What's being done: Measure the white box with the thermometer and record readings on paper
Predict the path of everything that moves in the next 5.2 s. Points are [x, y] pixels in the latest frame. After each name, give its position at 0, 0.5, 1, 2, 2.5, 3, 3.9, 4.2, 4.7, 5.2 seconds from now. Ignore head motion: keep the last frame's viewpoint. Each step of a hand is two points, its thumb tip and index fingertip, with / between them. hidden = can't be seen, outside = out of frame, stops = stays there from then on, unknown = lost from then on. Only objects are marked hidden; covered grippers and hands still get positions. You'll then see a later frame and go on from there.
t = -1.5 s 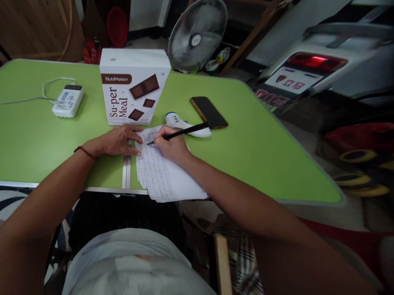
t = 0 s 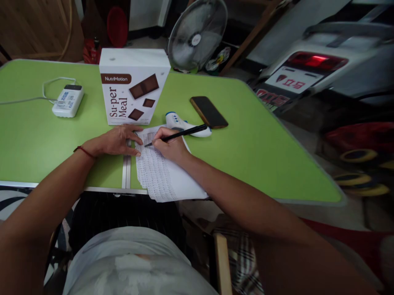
white NutriMotion Super Meal box: [134, 87] [134, 87] [134, 87] [134, 87] [134, 87] [135, 87] [142, 95] stops
white and blue infrared thermometer: [183, 124] [183, 124] [183, 124] [183, 124] [183, 124] [178, 123] [159, 114] stops
black pen: [177, 135] [176, 136] [177, 134] [179, 134] [163, 152] [173, 165] stops
left hand: [138, 155]/[142, 148] [138, 156]/[140, 148] [138, 155]/[141, 148] [138, 155]/[141, 148] [110, 93]/[94, 90] [126, 119]/[116, 96] [133, 121]/[125, 111] stops
right hand: [152, 141]/[156, 144] [153, 141]/[156, 143] [153, 140]/[157, 142] [153, 139]/[159, 142] [162, 140]/[149, 144] [178, 136]/[178, 125] [141, 117]/[142, 120] [143, 118]/[144, 122] [145, 118]/[144, 124] [144, 118]/[143, 126]

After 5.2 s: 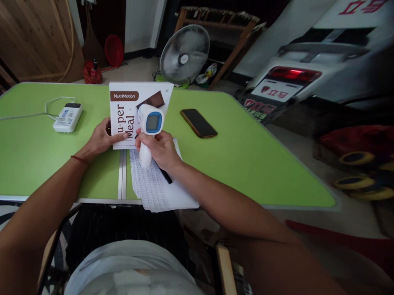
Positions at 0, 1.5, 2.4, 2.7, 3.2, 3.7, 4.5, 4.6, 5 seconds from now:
white and blue infrared thermometer: [148, 131] [172, 139] [183, 142] stops
black pen: [165, 175] [165, 175] [161, 145] [177, 152] [168, 156] [162, 166] [164, 149] [165, 145] [173, 148]
right hand: [137, 133]/[138, 139] [177, 145]/[171, 138] [163, 150]/[153, 138] [161, 150]/[163, 150] [157, 154]/[150, 152] [144, 169]/[146, 162] [152, 152]/[146, 148] [155, 150]/[147, 145] [157, 149]/[153, 145]

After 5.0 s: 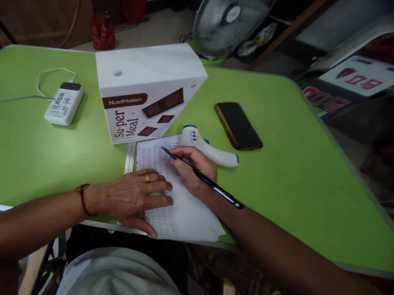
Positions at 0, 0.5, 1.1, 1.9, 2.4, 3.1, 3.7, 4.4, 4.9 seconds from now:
black pen: [202, 177] [225, 149] [215, 163] [206, 161] [202, 163] [205, 162] stops
left hand: [163, 238]/[171, 204] outside [205, 244]/[199, 245] [203, 242]/[200, 244] stops
right hand: [173, 160]/[168, 153] [173, 151]/[166, 150] [169, 159]/[168, 158] [165, 156]/[166, 161] [162, 158]/[163, 163] [164, 158]/[165, 162] stops

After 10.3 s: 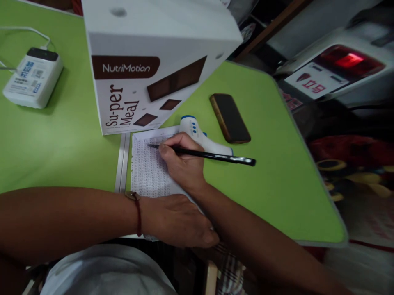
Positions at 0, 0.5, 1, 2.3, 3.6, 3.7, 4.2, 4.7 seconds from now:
right hand: [160, 146]/[163, 151] [159, 145]/[160, 150] [161, 153]/[166, 157] [160, 156]/[164, 161] stops

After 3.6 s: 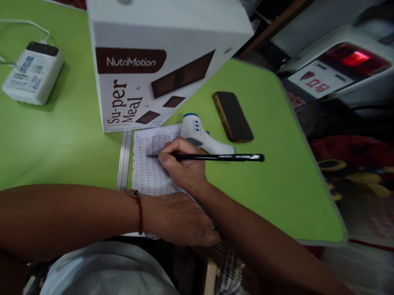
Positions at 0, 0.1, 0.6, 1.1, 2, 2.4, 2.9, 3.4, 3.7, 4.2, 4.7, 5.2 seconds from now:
white NutriMotion Super Meal box: [160, 57] [160, 57] [160, 57] [160, 57] [160, 57] [160, 57] [160, 57] [156, 71] [154, 78] [155, 80] stops
white and blue infrared thermometer: [204, 136] [204, 136] [204, 136] [204, 136] [204, 136] [204, 136] [225, 116] [252, 91] hidden [182, 117] [179, 120] [179, 123]
black pen: [206, 157] [204, 157] [206, 157] [206, 158] [209, 157] [206, 166] [190, 182] [176, 196] stops

